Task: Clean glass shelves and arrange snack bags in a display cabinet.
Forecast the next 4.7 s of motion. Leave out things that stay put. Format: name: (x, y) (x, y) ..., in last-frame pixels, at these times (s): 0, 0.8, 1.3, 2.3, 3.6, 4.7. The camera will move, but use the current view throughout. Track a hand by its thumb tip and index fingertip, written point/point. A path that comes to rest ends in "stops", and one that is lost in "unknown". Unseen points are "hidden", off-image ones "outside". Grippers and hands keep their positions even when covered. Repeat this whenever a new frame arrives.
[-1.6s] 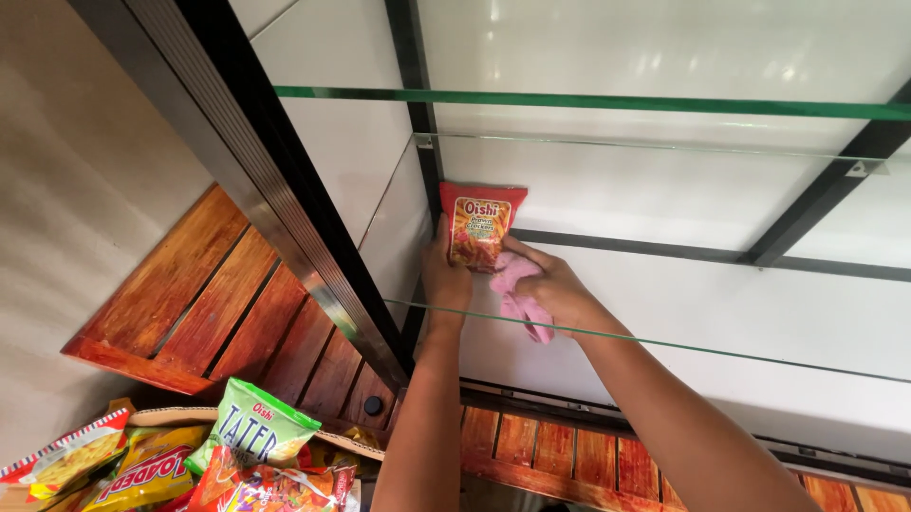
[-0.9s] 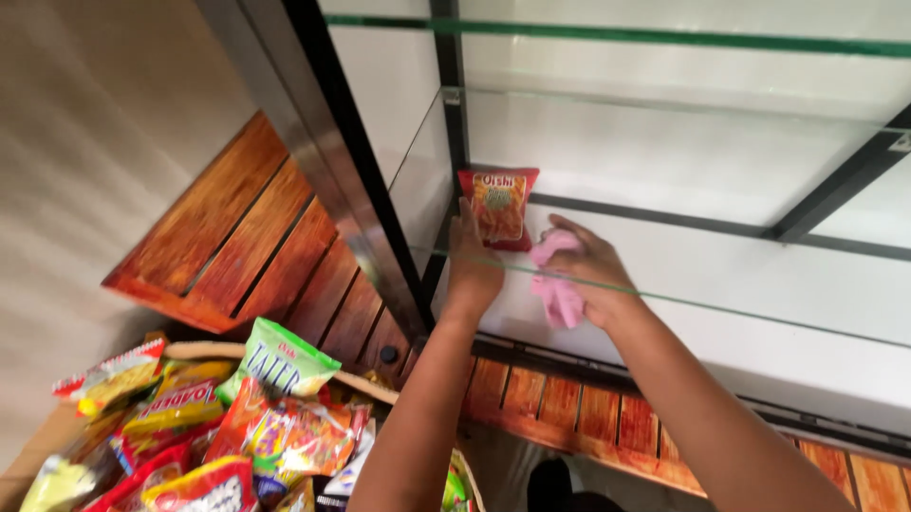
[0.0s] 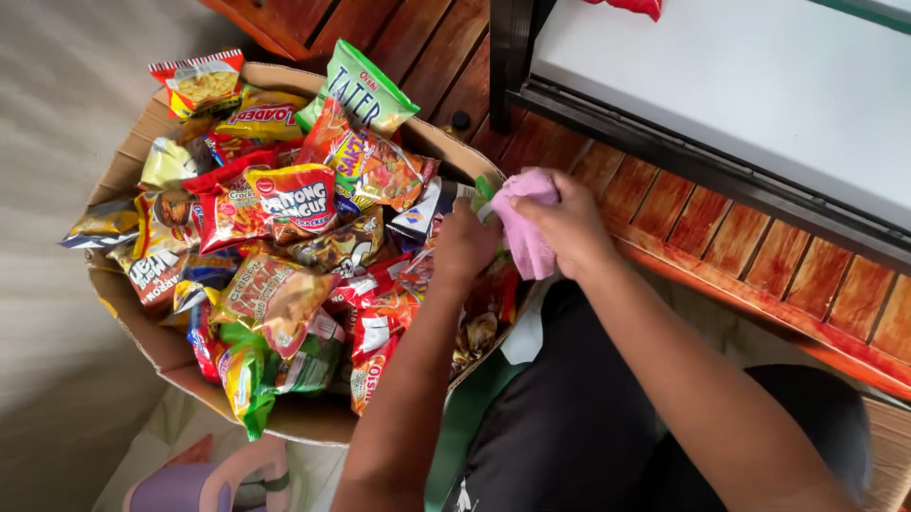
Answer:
pink cleaning cloth: (527, 220) (479, 252) (598, 260) (647, 272) (743, 328) (903, 312)
green pancit canton noodle pack: (485, 199) (464, 225) (559, 274) (605, 326) (660, 311) (681, 337)
left hand: (499, 216)/(470, 208) (438, 248)/(472, 221) (539, 255)/(551, 235) (598, 295)/(619, 283) (666, 343)/(658, 296) (693, 374)/(672, 307)
right hand: (516, 206)/(519, 181) (435, 290)/(442, 229) (597, 257)/(616, 207) (668, 264)/(675, 223) (744, 300)/(751, 283) (895, 308)/(884, 282)

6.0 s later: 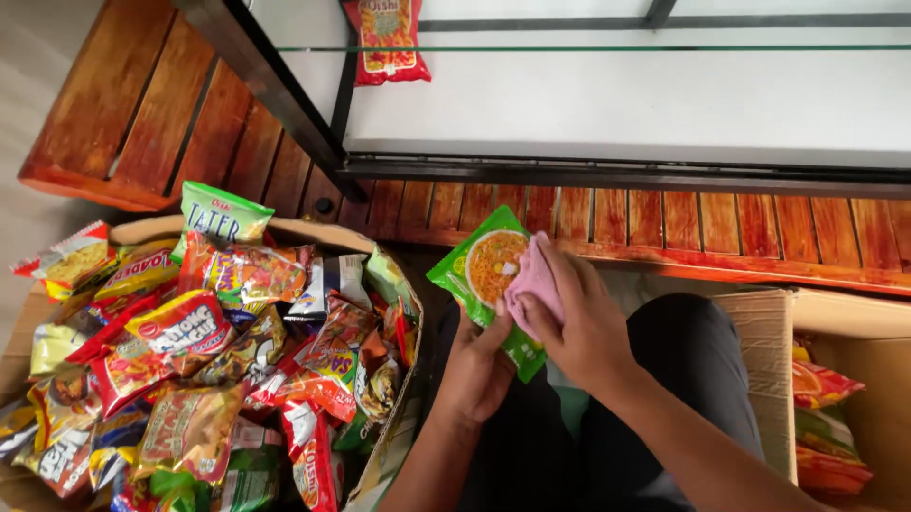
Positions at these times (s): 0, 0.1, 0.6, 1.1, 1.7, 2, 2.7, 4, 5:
pink cleaning cloth: (534, 284) (558, 279) (596, 256) (532, 322) (551, 326) (626, 298) outside outside outside
green pancit canton noodle pack: (492, 287) (501, 290) (530, 307) (508, 247) (517, 261) (570, 227) outside outside outside
left hand: (505, 309)/(492, 272) (503, 309)/(496, 276) (528, 334)/(524, 299) (476, 273)/(516, 244) (458, 237)/(539, 220) (519, 238)/(516, 194) outside outside outside
right hand: (526, 297)/(546, 238) (558, 268)/(556, 240) (590, 237)/(565, 225) (521, 342)/(525, 288) (565, 364)/(540, 304) (587, 322)/(640, 253) outside outside outside

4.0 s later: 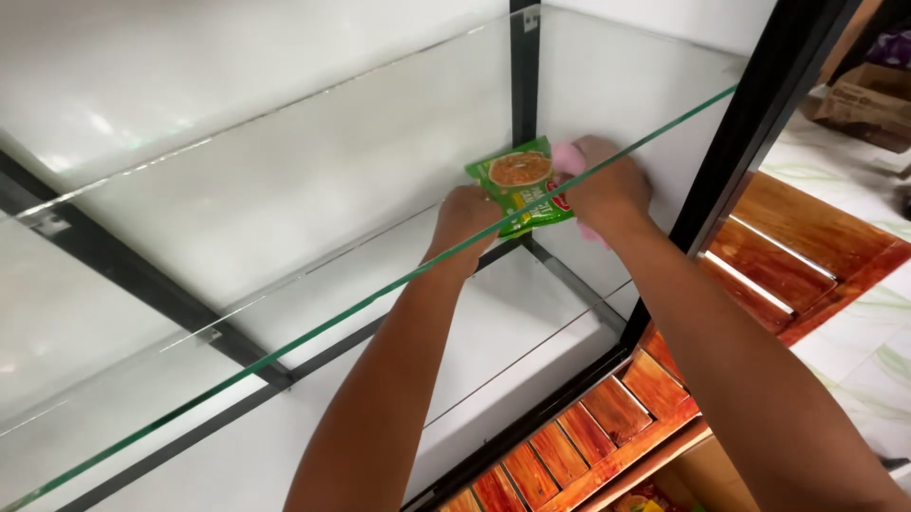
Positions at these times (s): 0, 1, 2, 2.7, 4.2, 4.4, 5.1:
pink cleaning cloth: (572, 174) (569, 176) outside outside outside outside outside
left hand: (494, 209)/(499, 218) (492, 235)/(491, 212) outside unknown
right hand: (568, 155)/(568, 178) (579, 202)/(576, 148) outside outside outside outside outside

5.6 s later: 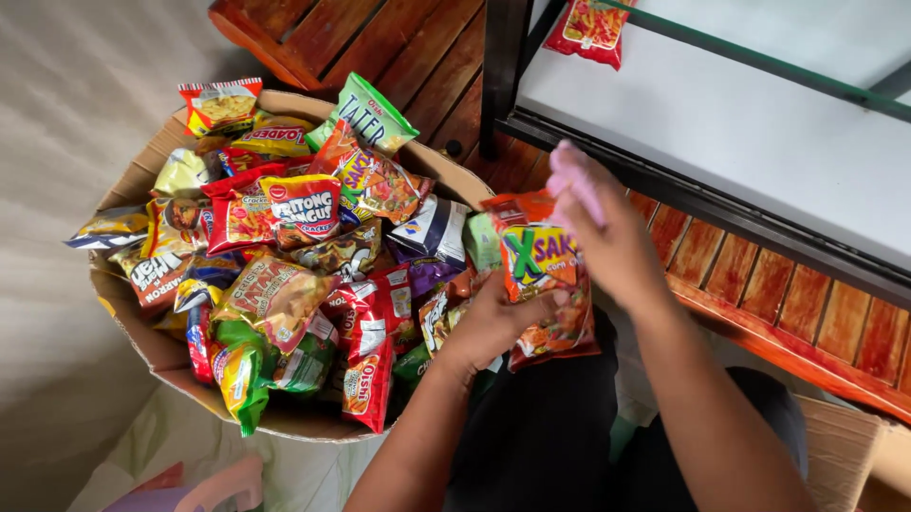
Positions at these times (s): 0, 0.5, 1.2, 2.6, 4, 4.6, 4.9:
pink cleaning cloth: (574, 185) (546, 229) (627, 156) (590, 211) (624, 219) (776, 127) outside
orange X-Sakto corn chips bag: (544, 279) (551, 319) (556, 291) (544, 292) (555, 324) outside outside
left hand: (561, 298)/(557, 268) (558, 349)/(552, 259) (560, 318)/(552, 247) (555, 322)/(537, 243) (543, 326)/(541, 275) (681, 44)/outside outside
right hand: (564, 196)/(567, 152) (523, 251)/(529, 219) (600, 142)/(628, 148) (576, 220)/(584, 146) (602, 235)/(605, 208) (764, 87)/outside outside

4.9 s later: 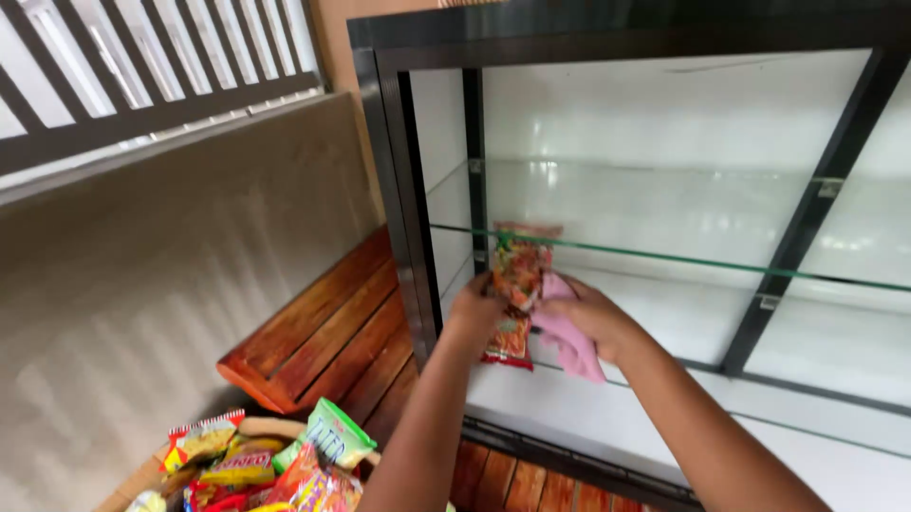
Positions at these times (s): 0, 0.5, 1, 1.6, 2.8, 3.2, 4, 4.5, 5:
pink cleaning cloth: (565, 327) (549, 279) (549, 278) (542, 290) (490, 421) outside outside outside outside
orange X-Sakto corn chips bag: (521, 265) (497, 230) (495, 233) (496, 233) (461, 267) hidden hidden hidden hidden
left hand: (507, 291)/(499, 272) (482, 259)/(477, 251) (470, 242)/(462, 233) (478, 258)/(467, 227) (430, 410)/(437, 390) outside outside outside outside
right hand: (541, 300)/(528, 273) (520, 269)/(505, 251) (528, 270)/(515, 241) (521, 284)/(508, 248) (474, 405)/(463, 376) outside outside/(447, 493) outside/(384, 510) outside

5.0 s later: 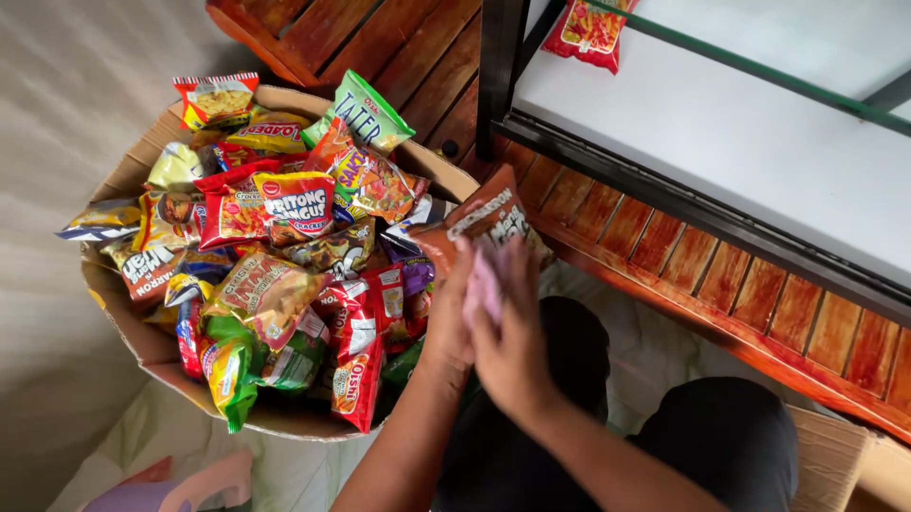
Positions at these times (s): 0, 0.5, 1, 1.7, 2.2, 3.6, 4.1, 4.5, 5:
pink cleaning cloth: (485, 282) (532, 209) (501, 259) (591, 223) (510, 250) (598, 289) (573, 242) (533, 291) (659, 292)
brown Mang Juan chicharron bag: (484, 230) (502, 273) (504, 219) (538, 219) (507, 305) (530, 282) (539, 281) (527, 239) (573, 286)
left hand: (459, 252)/(488, 254) (514, 262)/(497, 213) (483, 257)/(496, 239) (496, 249)/(456, 215) (496, 271)/(519, 239) (510, 278)/(522, 259) (565, 295)/(543, 251) (506, 255)/(513, 237) (535, 257)/(518, 247)
right hand: (477, 293)/(486, 250) (523, 229)/(515, 198) (500, 276)/(495, 244) (554, 250)/(574, 201) (493, 284)/(507, 224) (566, 279)/(569, 246) (566, 241)/(559, 203) (519, 318)/(539, 270) (629, 298)/(630, 253)

